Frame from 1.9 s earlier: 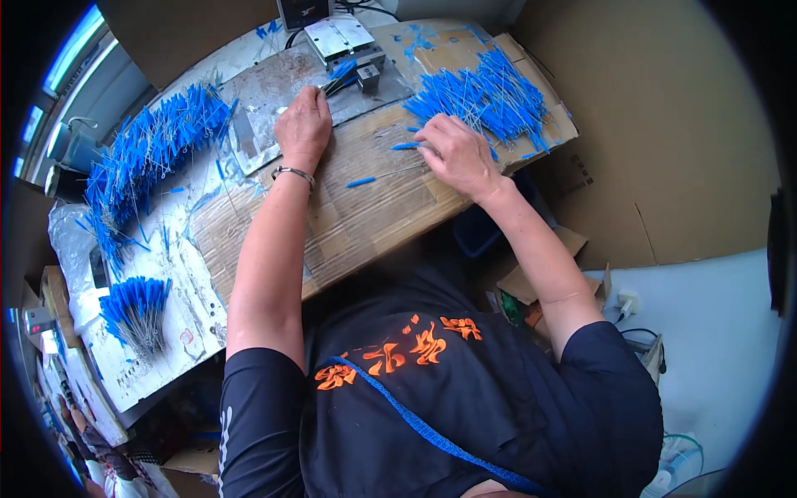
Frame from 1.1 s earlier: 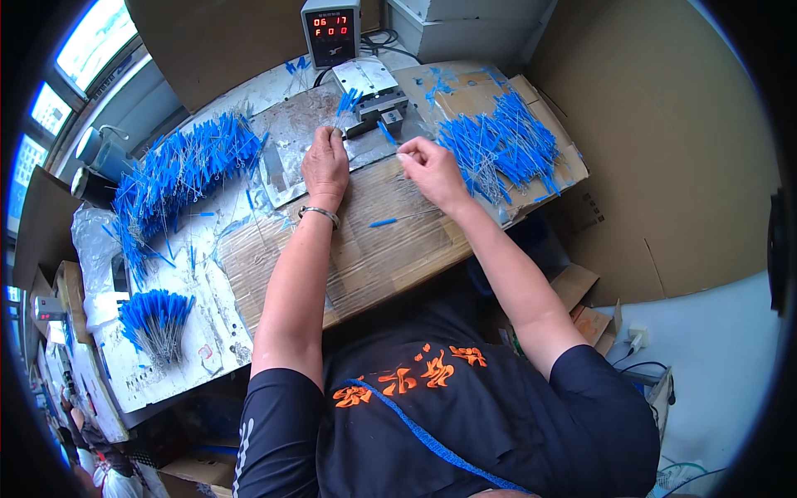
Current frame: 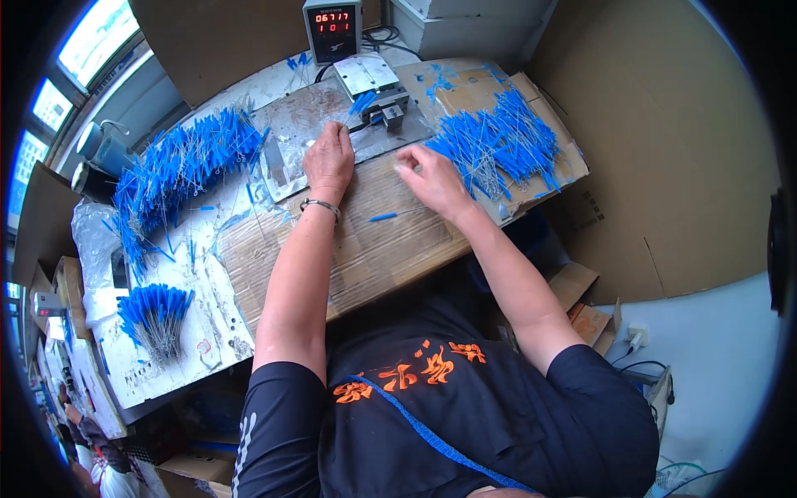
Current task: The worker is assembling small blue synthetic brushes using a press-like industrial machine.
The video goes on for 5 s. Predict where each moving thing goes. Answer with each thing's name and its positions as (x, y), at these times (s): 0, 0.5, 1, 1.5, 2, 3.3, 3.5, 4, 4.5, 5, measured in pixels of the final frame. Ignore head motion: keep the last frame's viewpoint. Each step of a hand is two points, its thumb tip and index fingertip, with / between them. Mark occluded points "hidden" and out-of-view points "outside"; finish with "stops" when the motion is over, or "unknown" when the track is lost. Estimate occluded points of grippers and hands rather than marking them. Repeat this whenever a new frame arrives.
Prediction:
bunch of blue brushes: (361, 105) (369, 117) (350, 101) (355, 105) (363, 104) (352, 99) (351, 102) (343, 100) (350, 101) (360, 107)
blue wire-stem brush: (385, 217) (384, 216) (382, 131) (384, 128) hidden hidden hidden hidden hidden hidden
blue wire-stem brush: hidden hidden hidden hidden hidden (366, 181) (369, 186) (385, 130) (382, 126) hidden
right hand: (399, 170)/(403, 159) (411, 207)/(414, 205) (395, 149)/(398, 149) (395, 142)/(398, 143) (465, 148)/(469, 147) (409, 185)/(408, 179) (400, 191)/(404, 188) (399, 148)/(404, 150) (396, 144)/(400, 146) (377, 191)/(385, 177)

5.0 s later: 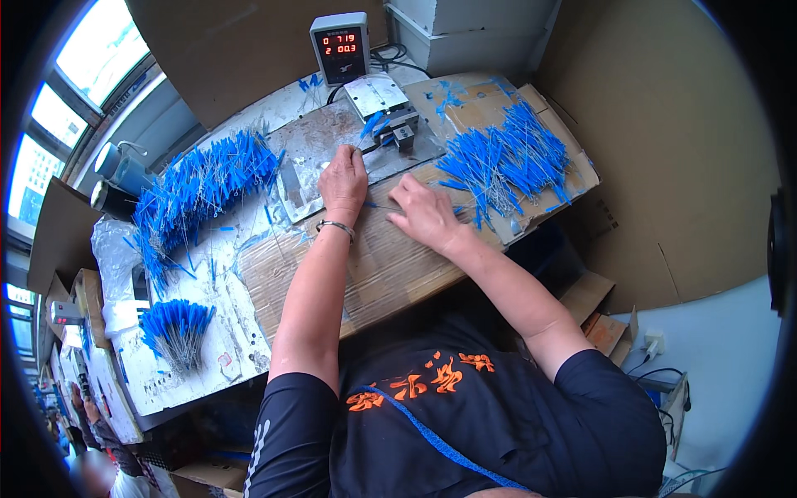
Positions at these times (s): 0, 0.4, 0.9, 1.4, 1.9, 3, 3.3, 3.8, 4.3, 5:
blue wire-stem brush: (372, 205) (395, 176) (397, 149) (397, 145) hidden hidden hidden hidden hidden hidden
blue wire-stem brush: hidden hidden hidden hidden hidden hidden hidden hidden (450, 168) (395, 143)
right hand: (391, 209)/(399, 196) (416, 189)/(421, 189) (410, 163)/(413, 166) (406, 160)/(412, 160) (474, 166)/(476, 165) (403, 157)/(407, 156) (403, 158)/(407, 158) (467, 191)/(466, 187) (463, 167)/(468, 164) (402, 156)/(403, 154)

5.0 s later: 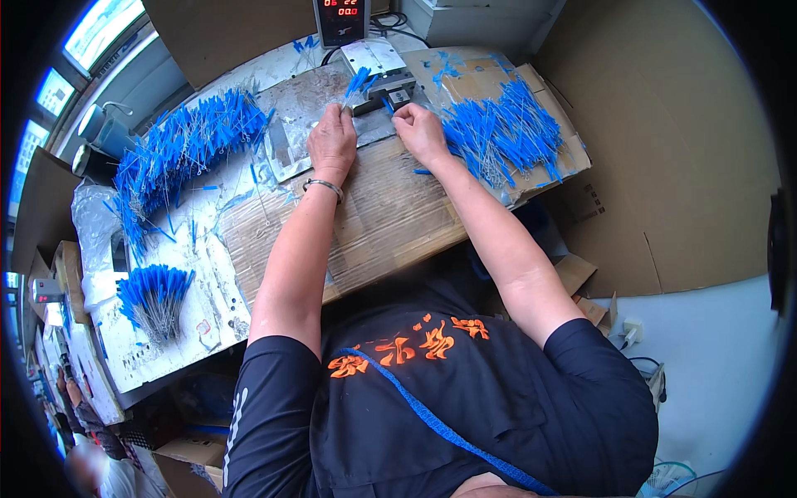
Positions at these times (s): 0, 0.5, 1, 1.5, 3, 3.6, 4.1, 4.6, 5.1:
bunch of blue brushes: (357, 85) (369, 88) (374, 100) (363, 88) (373, 94) (375, 226) (367, 255) (363, 260) (359, 264)
blue wire-stem brush: (423, 172) (423, 172) (444, 153) (390, 112) hidden hidden hidden hidden hidden
left hand: (347, 110)/(341, 113) (352, 110)/(346, 113) (355, 117)/(350, 119) (350, 111)/(343, 113) (359, 113)/(350, 114) (374, 262)/(387, 264) (374, 287)/(388, 268) (360, 283)/(384, 270) (362, 291)/(371, 271)
right hand: (395, 120)/(396, 118) (404, 121)/(410, 116) (457, 159)/(458, 154) (401, 130)/(404, 128) (395, 129)/(397, 126) (401, 166)/(364, 174) (388, 196)/(343, 215) (383, 201)/(340, 220) (375, 213)/(338, 226)

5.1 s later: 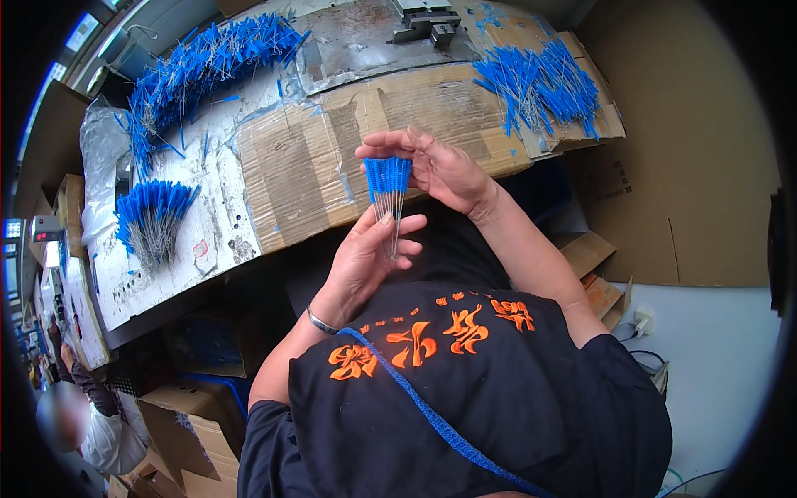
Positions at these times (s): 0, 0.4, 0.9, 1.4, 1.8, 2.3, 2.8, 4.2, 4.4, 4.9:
bunch of blue brushes: (387, 184) (393, 190) (394, 194) (350, 169) (344, 163) (341, 173) (346, 199) (389, 41) stops
left hand: (386, 216)/(397, 199) (389, 214)/(402, 199) (398, 219)/(417, 214) (323, 186)/(323, 177) (319, 184)/(318, 174) (317, 190)/(316, 177) (323, 214)/(322, 199) (385, 59)/(386, 61) stops
right hand: (414, 125)/(369, 140) (383, 165)/(373, 159) (390, 160)/(374, 150) (463, 233)/(458, 226) (376, 242)/(372, 230) (352, 248)/(347, 240) (335, 224)/(330, 220) (538, 144)/(528, 134) (489, 82)/(494, 80) (534, 64)/(538, 66)

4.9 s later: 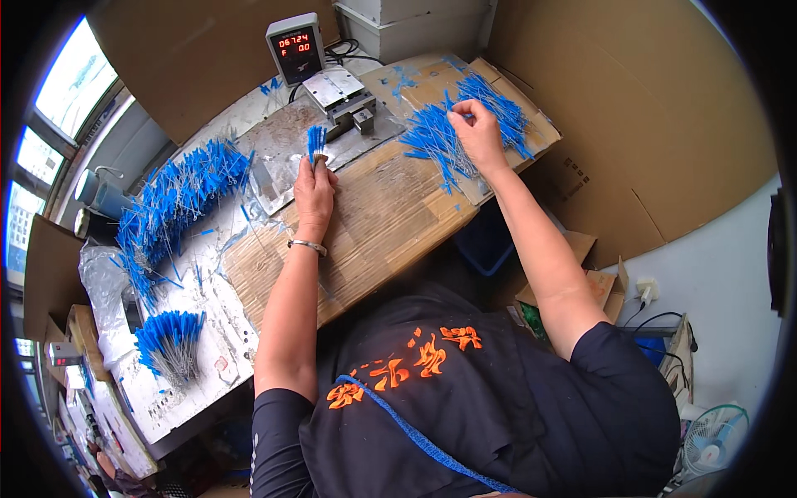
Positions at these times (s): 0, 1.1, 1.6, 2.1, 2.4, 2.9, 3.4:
bunch of blue brushes: (315, 142) (308, 132) (319, 127) (331, 132) (335, 130) (310, 128) (320, 126)
blue wire-stem brush: (447, 100) (353, 130) hidden hidden hidden hidden hidden
blue wire-stem brush: hidden hidden hidden (416, 155) (352, 152) (353, 132) hidden
left hand: (323, 161)/(325, 163) (311, 149)/(313, 150) (316, 146)/(312, 148) (324, 147)/(319, 148) (324, 148)/(319, 152) (313, 145)/(311, 148) (318, 145)/(313, 149)
right hand: (449, 116)/(454, 115) (359, 141)/(365, 142) (404, 142)/(407, 141) (432, 149)/(438, 151) (369, 163)/(373, 164) (361, 142)/(366, 145) (395, 141)/(401, 140)

